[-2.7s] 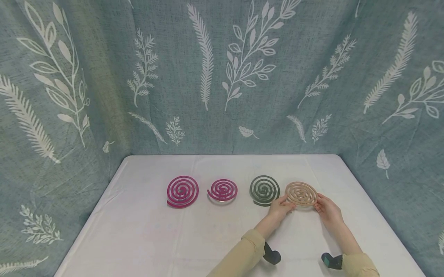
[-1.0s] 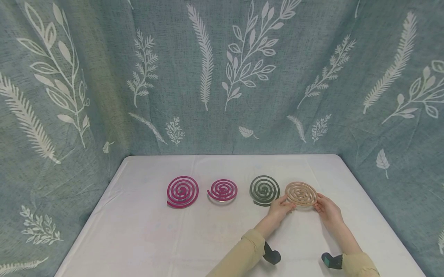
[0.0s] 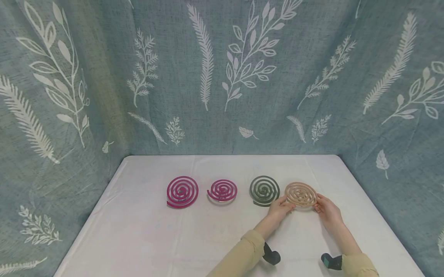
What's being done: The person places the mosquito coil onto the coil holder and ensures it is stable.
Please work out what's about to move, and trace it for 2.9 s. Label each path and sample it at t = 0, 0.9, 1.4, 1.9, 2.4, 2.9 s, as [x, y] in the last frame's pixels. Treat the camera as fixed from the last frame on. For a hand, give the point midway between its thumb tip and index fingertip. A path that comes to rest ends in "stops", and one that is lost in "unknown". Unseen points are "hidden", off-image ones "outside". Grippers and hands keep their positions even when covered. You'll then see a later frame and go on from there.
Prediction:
left hand: [279, 198] [279, 198] [279, 200] [277, 203] [260, 204] [213, 187]

